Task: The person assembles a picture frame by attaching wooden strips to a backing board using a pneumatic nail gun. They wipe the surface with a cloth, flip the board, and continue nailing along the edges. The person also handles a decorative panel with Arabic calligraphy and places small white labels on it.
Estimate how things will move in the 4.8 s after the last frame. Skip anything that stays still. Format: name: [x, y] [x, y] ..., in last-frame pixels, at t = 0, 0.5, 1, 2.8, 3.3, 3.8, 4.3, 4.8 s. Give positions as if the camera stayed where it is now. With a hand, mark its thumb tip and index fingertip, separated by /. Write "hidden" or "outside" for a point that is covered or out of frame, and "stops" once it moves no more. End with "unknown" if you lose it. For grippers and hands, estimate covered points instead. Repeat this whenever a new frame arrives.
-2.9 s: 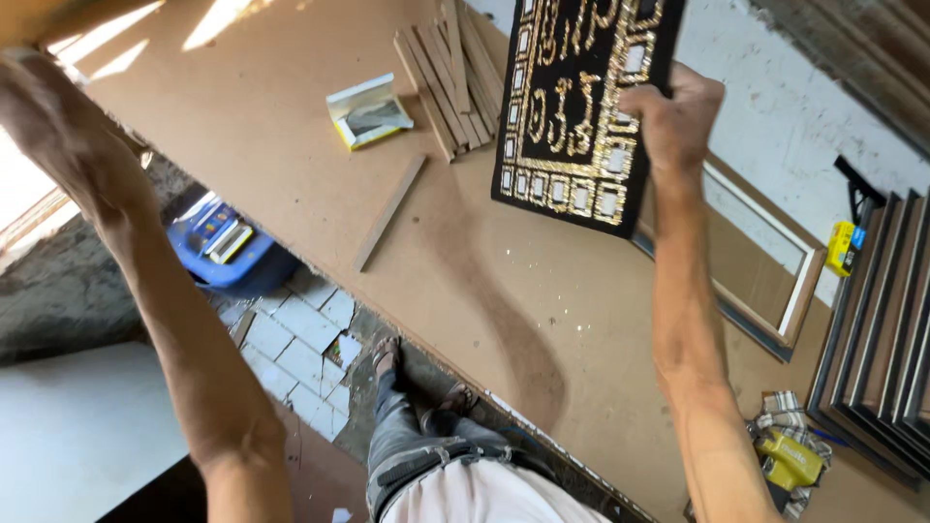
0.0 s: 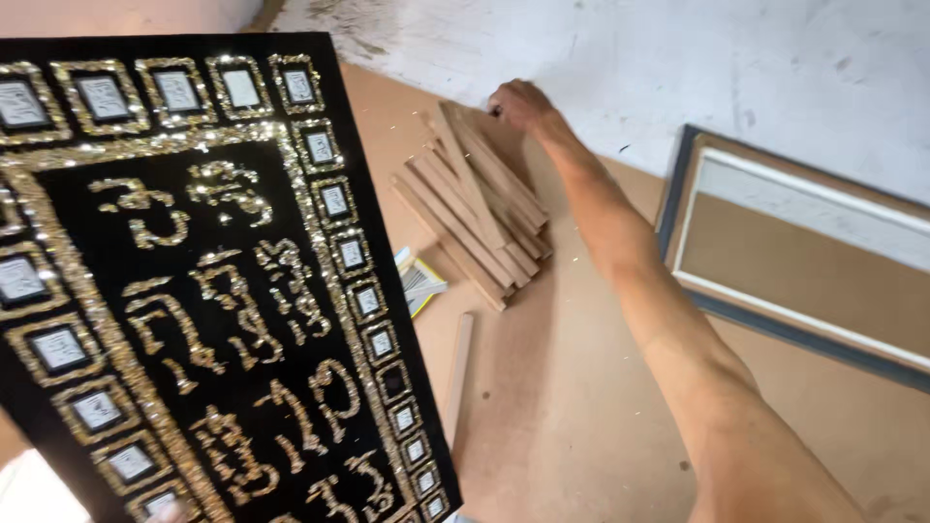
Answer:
black and gold calligraphy panel: hidden [190, 389] [327, 323] [621, 394] [628, 422] stops
small white label tile: hidden [496, 112] [619, 151] outside outside outside outside outside
right hand: [493, 104]/[479, 104] [495, 117]/[491, 107] [596, 148]/[601, 149] outside outside outside outside outside

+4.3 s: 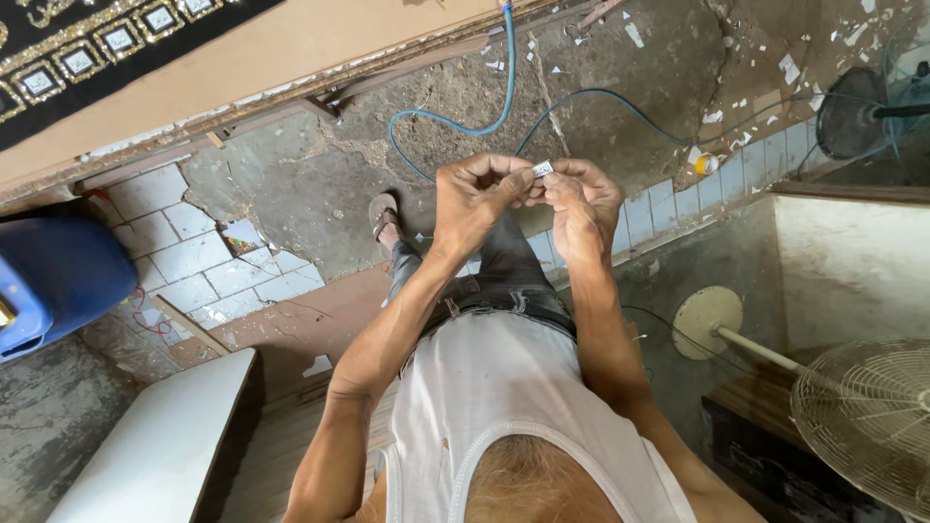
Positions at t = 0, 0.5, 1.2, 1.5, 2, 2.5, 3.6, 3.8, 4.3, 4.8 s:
small white label tile: [542, 170] [593, 99] [550, 109] [551, 114] [551, 122] [562, 188] [580, 135] [561, 121] [589, 96] [605, 101]
left hand: [523, 173]/[528, 172] [582, 117]/[574, 106] [554, 121]/[542, 111] [553, 113]/[544, 105] [559, 130]/[545, 123] [559, 185]/[554, 176] [588, 141]/[573, 133] [568, 127]/[556, 120] [599, 106]/[578, 93] [617, 118]/[594, 93]
right hand: [555, 178]/[552, 170] [601, 102]/[607, 92] [600, 30]/[592, 22] outside outside outside outside [546, 3]/outside [624, 78]/[595, 95] [657, 97]/[626, 108]

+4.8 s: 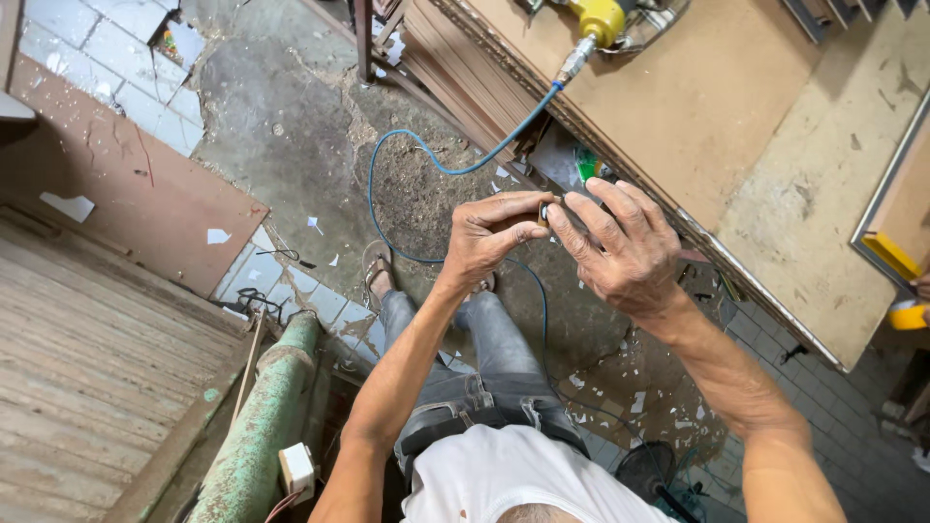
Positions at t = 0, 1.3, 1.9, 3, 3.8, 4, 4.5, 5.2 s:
small white label tile: [545, 212] [689, 321] [677, 331] [652, 338] [671, 337] [674, 340] [656, 306] [389, 26]
left hand: [540, 232]/[544, 199] [647, 326]/[657, 306] [632, 336]/[644, 317] [617, 344]/[622, 326] [633, 344]/[638, 327] [634, 347]/[640, 331] [622, 317]/[624, 298] [411, 79]/[397, 57]
right hand: [578, 231]/[554, 208] [689, 364]/[717, 328] [653, 374]/[679, 341] [644, 367]/[665, 342] [658, 366]/[682, 341] [660, 360]/[684, 336] [636, 350]/[656, 326] [408, 70]/[427, 24]

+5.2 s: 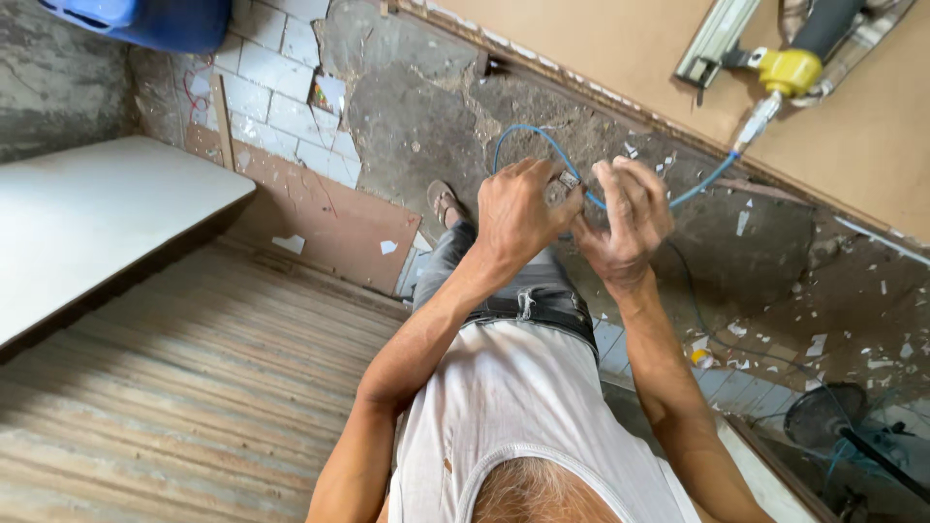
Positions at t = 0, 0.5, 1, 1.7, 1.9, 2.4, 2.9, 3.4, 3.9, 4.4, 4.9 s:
small white label tile: [568, 180] outside outside outside outside outside outside outside outside outside outside
left hand: [580, 190]/[562, 167] [508, 31]/[481, 1] outside outside outside outside outside outside outside [350, 2]/outside outside
right hand: [579, 189]/[599, 166] [502, 11]/outside [505, 15]/outside outside outside outside outside outside outside outside outside

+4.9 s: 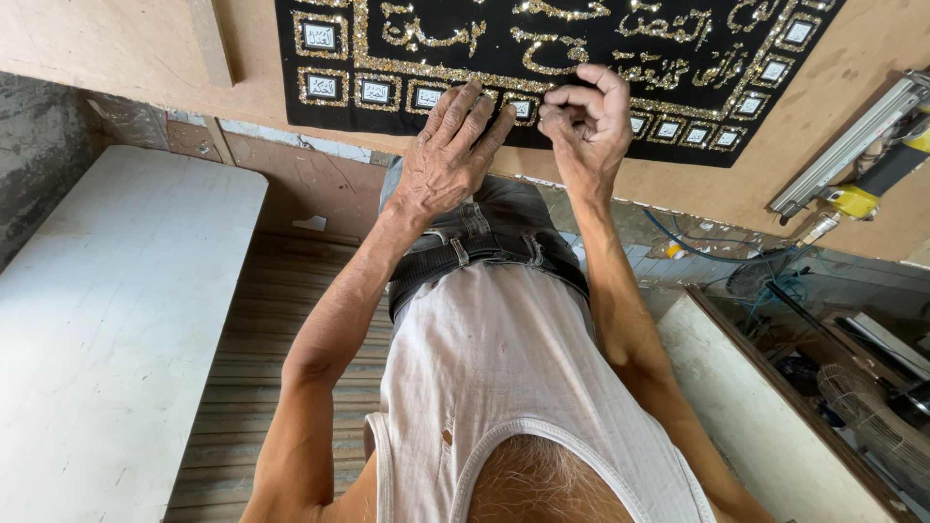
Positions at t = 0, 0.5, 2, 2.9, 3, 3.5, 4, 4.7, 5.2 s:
black and gold calligraphy panel: [552, 26] [552, 26] [552, 26] [552, 26] [552, 26] [552, 26] [552, 26] outside outside
left hand: [491, 142]/[511, 108] [492, 143]/[512, 107] [499, 146]/[510, 114] [507, 147]/[510, 97] [507, 151]/[512, 100] [500, 162]/[480, 99] [505, 136]/[460, 78] [520, 123]/[482, 62] outside
right hand: [544, 107]/[580, 67] [530, 102]/[582, 47] [521, 110]/[595, 29] [606, 138]/[694, 76] [637, 161]/[714, 111] [654, 262]/[678, 236] [673, 227]/[691, 192] [699, 99]/[775, 65] [785, 70]/[796, 62]

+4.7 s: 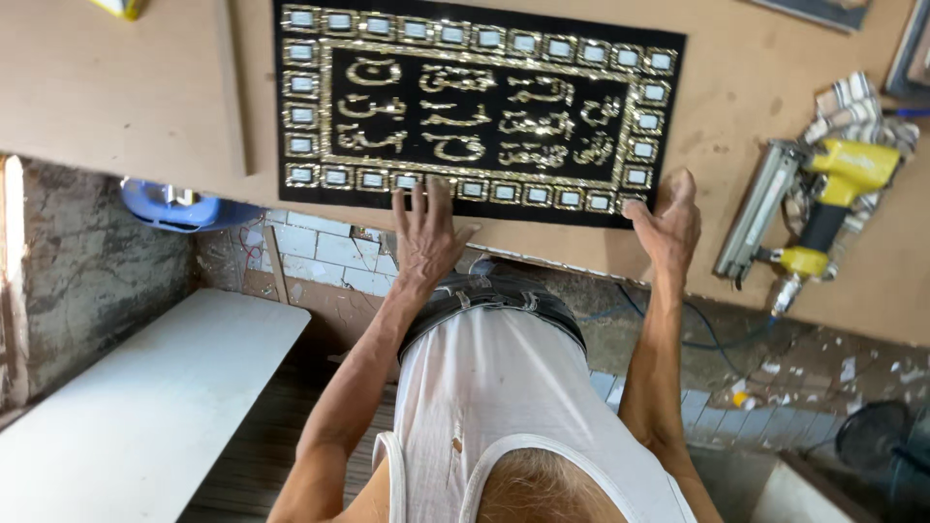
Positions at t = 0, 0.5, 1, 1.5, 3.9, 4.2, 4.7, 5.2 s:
black and gold calligraphy panel: [477, 116] [471, 110] outside outside outside stops
dark picture frame with glass: [814, 12] [814, 12] [814, 12] [814, 12] outside [532, 69] [517, 100] [535, 106]
plaid cloth: [850, 138] [850, 138] [850, 138] [850, 138] [850, 138] [850, 138] outside outside
left hand: [477, 227]/[440, 184] [370, 128]/[308, 100] [120, 117]/[106, 104] outside outside [347, 13]/[330, 36] [344, 84]/[315, 91] [340, 89]/[314, 77]
right hand: [631, 203]/[687, 173] [694, 174]/[702, 168] outside outside [797, 10]/[819, 11] [687, 172]/[718, 159] [881, 126]/[886, 149] outside

